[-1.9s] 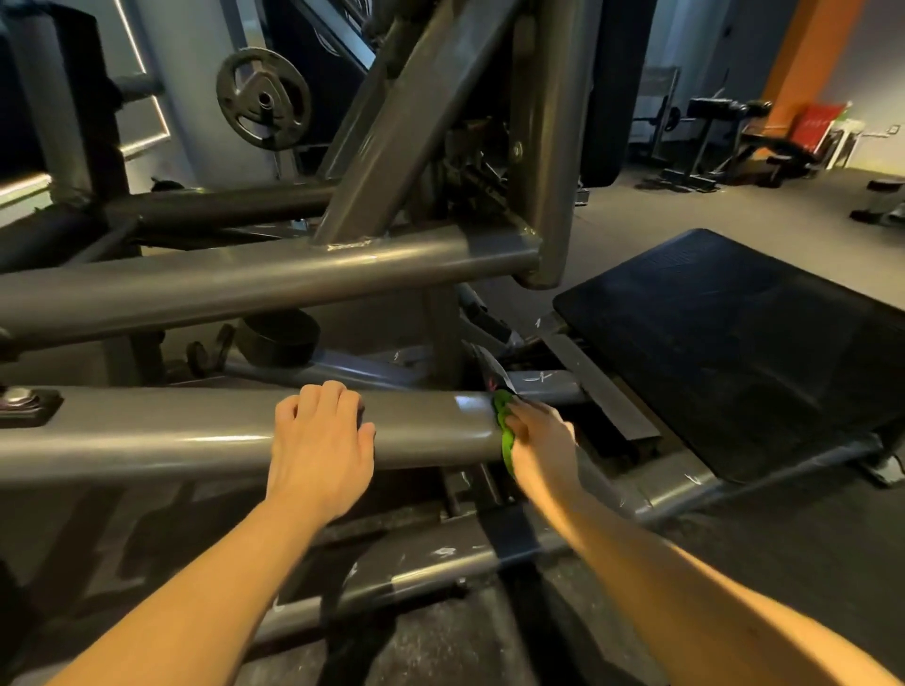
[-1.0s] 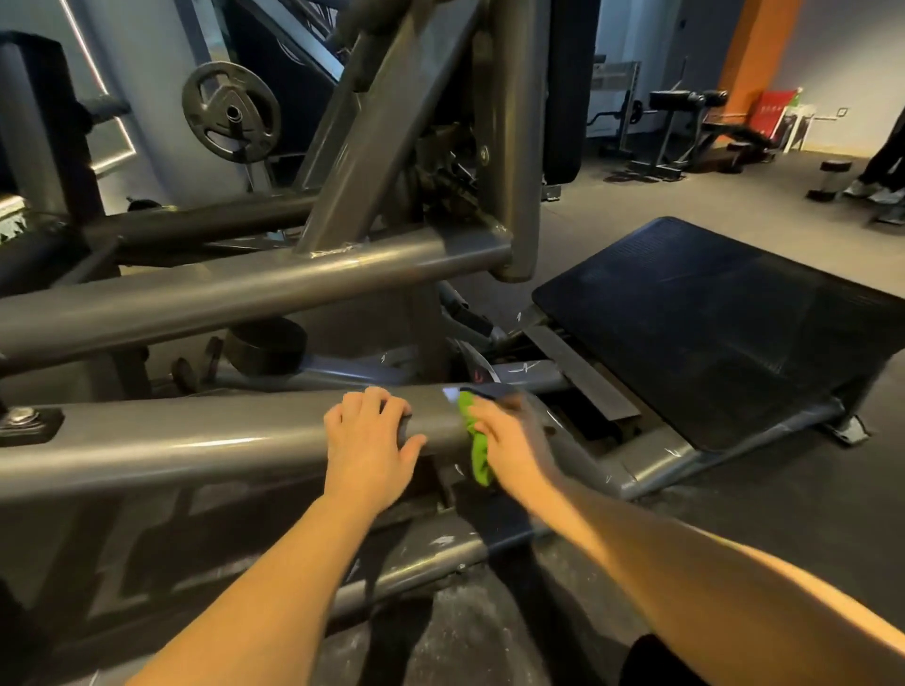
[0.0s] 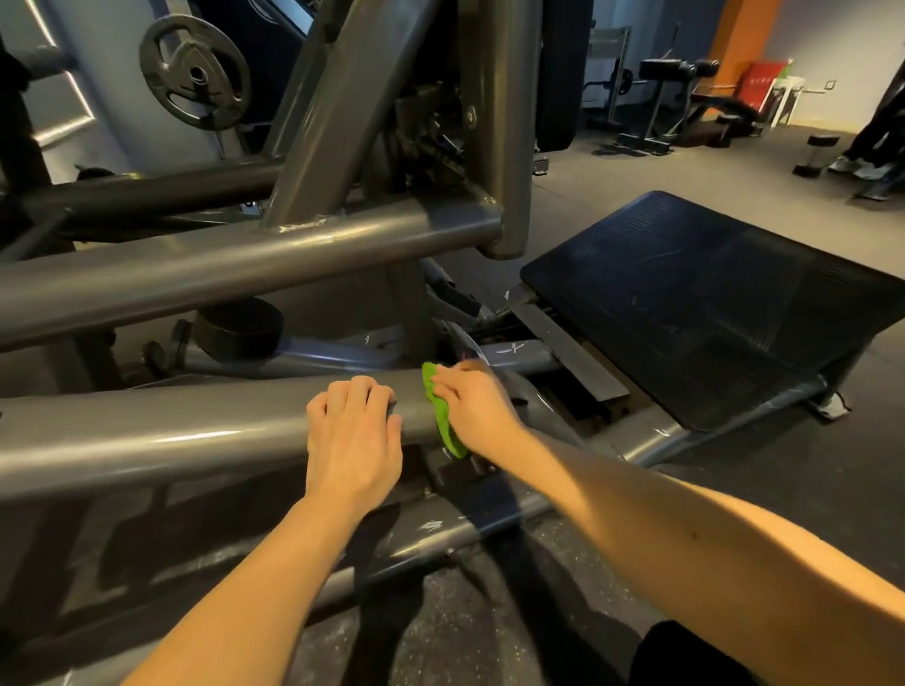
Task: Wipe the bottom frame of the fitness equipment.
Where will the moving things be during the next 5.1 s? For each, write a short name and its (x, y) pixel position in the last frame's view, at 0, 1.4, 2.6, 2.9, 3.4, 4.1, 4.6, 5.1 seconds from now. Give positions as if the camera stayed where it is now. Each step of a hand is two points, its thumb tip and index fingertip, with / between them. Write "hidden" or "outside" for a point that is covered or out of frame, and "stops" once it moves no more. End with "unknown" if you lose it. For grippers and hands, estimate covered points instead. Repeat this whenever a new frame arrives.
green cleaning cloth: (441, 412) (504, 413) (464, 540) (441, 634) outside outside (472, 684) outside
left hand: (394, 417)/(387, 403) (388, 415)/(384, 405) (417, 569)/(407, 555) (402, 606)/(433, 608) (433, 616)/(412, 665) (419, 622)/(435, 649) (424, 660)/(424, 631) (433, 644)/(404, 635)
right hand: (443, 387)/(437, 385) (506, 430)/(509, 383) (473, 551)/(468, 495) (459, 648)/(436, 574) (472, 684)/(455, 666) (470, 668)/(475, 668) (482, 643)/(484, 642) (494, 654)/(485, 642)

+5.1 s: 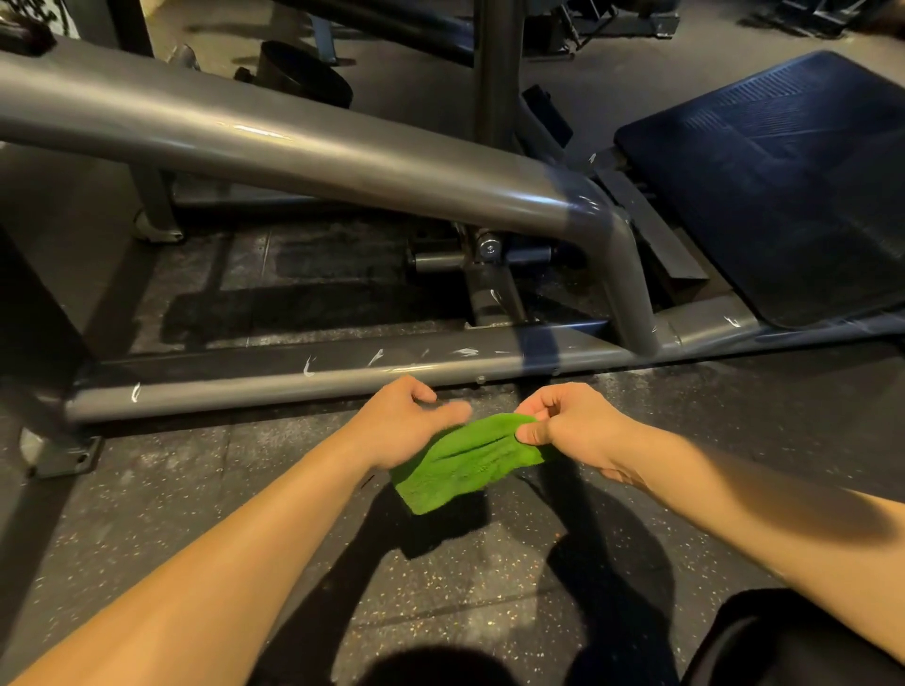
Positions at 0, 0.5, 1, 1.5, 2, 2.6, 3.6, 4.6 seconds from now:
green cleaning cloth: (467, 461) (460, 419) (458, 430) (479, 431) (480, 400) (448, 389) (559, 342) (627, 209)
left hand: (466, 409)/(438, 402) (463, 388)/(458, 372) (433, 407)/(434, 405) (444, 414)/(446, 426) (426, 406)/(416, 378) (397, 375)/(400, 366) (484, 340)/(506, 314) (606, 211)/(590, 194)
right hand: (520, 438)/(514, 427) (496, 410)/(477, 453) (501, 392)/(487, 401) (509, 394)/(499, 394) (527, 393)/(506, 365) (538, 380)/(529, 381) (573, 327)/(545, 329) (645, 195)/(632, 194)

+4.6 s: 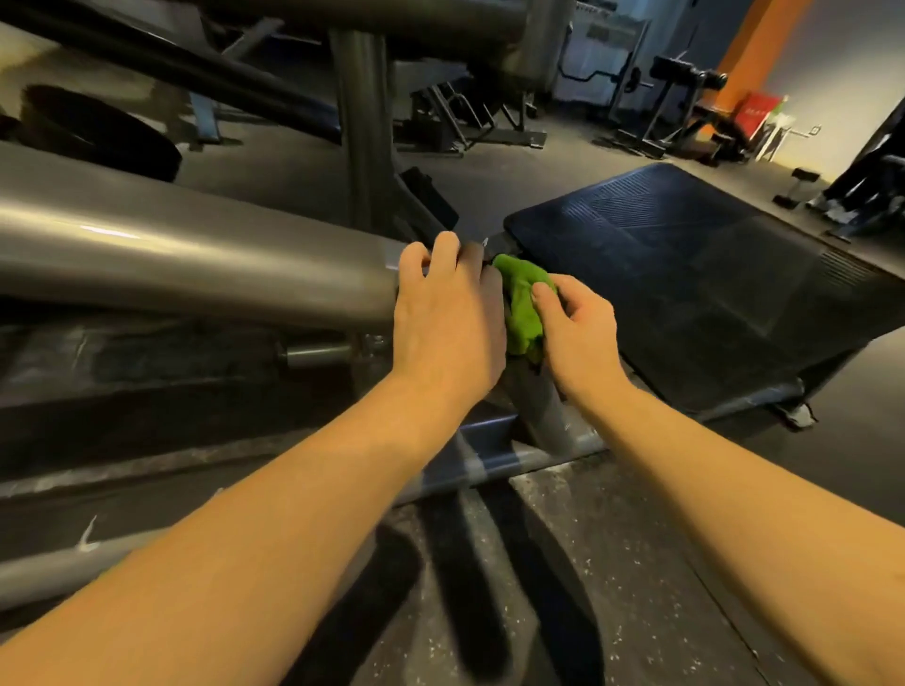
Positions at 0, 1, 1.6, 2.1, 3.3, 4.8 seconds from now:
green cleaning cloth: (522, 303) (505, 288) (506, 283) (496, 285) (539, 341) (507, 275)
left hand: (497, 307)/(476, 286) (511, 295)/(492, 262) (529, 290)/(486, 251) (521, 289)/(486, 242) (501, 317)/(480, 287) (500, 331)/(487, 300)
right hand: (539, 286)/(525, 285) (506, 267)/(482, 271) (488, 252)/(510, 290) (491, 254)/(492, 294) (542, 335)/(530, 327) (519, 294)/(497, 269)

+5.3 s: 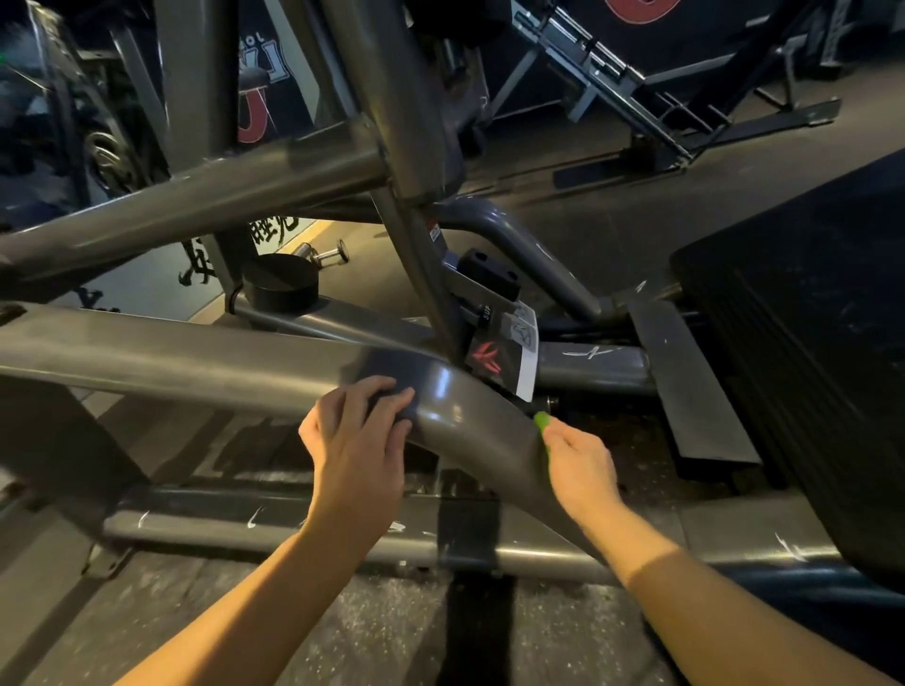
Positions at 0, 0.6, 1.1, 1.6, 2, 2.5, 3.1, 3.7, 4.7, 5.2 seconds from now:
green cleaning cloth: (543, 423) (553, 495) (405, 408) (509, 471) (501, 471) (548, 497) (554, 445) (563, 493) (630, 579) (646, 585)
left hand: (402, 422)/(406, 395) (403, 428)/(406, 402) (352, 414)/(345, 392) (437, 435)/(431, 411) (484, 450)/(485, 435) (507, 477)/(504, 453) (518, 481)/(518, 460) (514, 481)/(516, 458) (529, 486)/(528, 476) (537, 495)/(536, 484)
right hand: (548, 423)/(535, 408) (555, 526)/(554, 466) (398, 452)/(396, 390) (512, 516)/(510, 450) (499, 476)/(500, 424) (554, 497)/(549, 458) (547, 426)/(533, 420) (564, 492)/(568, 454) (641, 572)/(638, 560) (653, 580)/(644, 570)

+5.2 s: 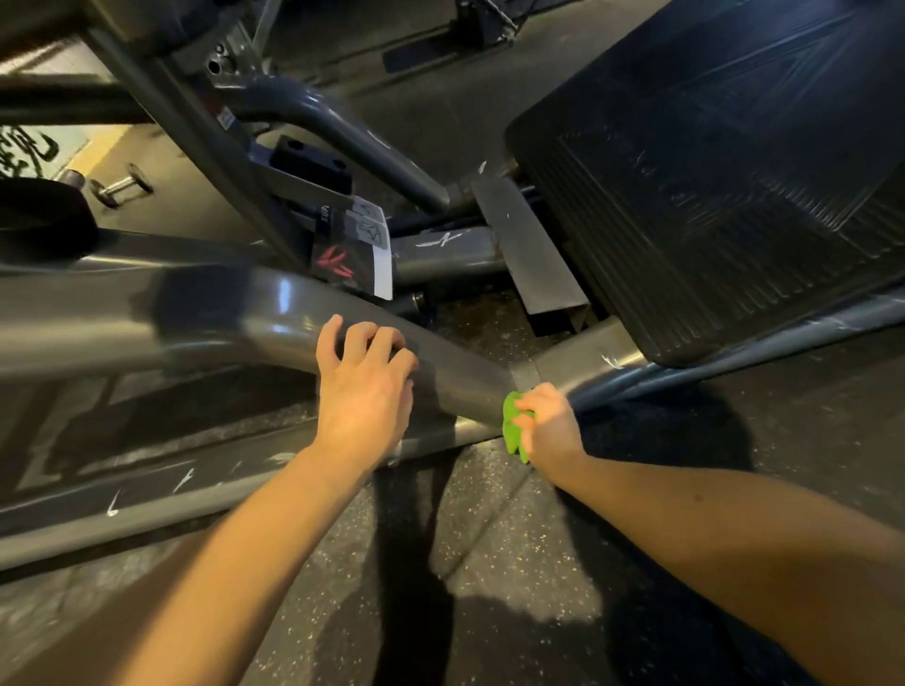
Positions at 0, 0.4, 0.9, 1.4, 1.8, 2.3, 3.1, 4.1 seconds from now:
green cleaning cloth: (515, 424) (479, 403) (455, 398) (419, 352) (498, 398) (582, 358) (584, 357) (515, 372)
left hand: (402, 377)/(400, 368) (405, 376)/(404, 369) (407, 376)/(406, 367) (391, 377)/(404, 366) (408, 387)/(410, 369) (458, 400)/(461, 369) (456, 398)/(463, 379) (446, 404)/(447, 375)
right hand: (519, 419)/(512, 414) (488, 393)/(493, 397) (462, 388)/(451, 376) (422, 344)/(414, 319) (500, 401)/(491, 373) (591, 400)/(579, 380) (600, 360)/(588, 323) (521, 379)/(509, 358)

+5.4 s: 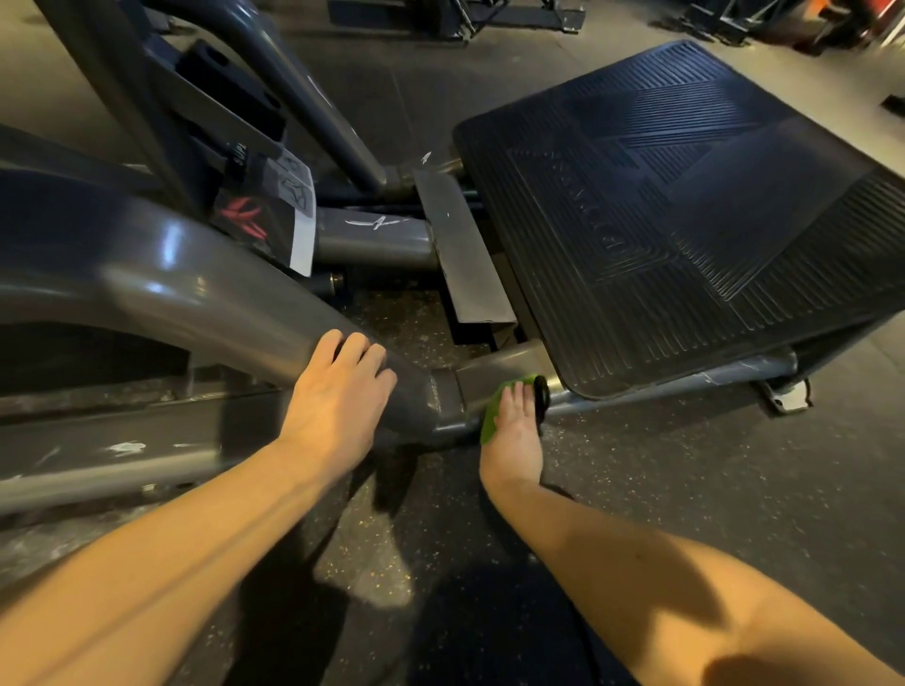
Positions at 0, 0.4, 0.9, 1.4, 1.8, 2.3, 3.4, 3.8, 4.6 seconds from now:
green cleaning cloth: (498, 410) (508, 400) (500, 390) (453, 411) (421, 373) (318, 384) (112, 386) (297, 552) (266, 565)
left hand: (373, 406)/(380, 381) (373, 405)/(381, 381) (372, 408)/(377, 388) (356, 414)/(364, 392) (312, 396)/(320, 371) (229, 347)/(236, 330) (30, 402)/(31, 403) (222, 577)/(209, 529) (254, 520)/(238, 534)
right hand: (499, 431)/(519, 376) (516, 411)/(527, 362) (507, 406)/(501, 359) (469, 428)/(453, 399) (426, 367)/(421, 361) (345, 363)/(346, 330) (155, 407)/(68, 325) (305, 523)/(286, 518) (344, 528)/(337, 517)

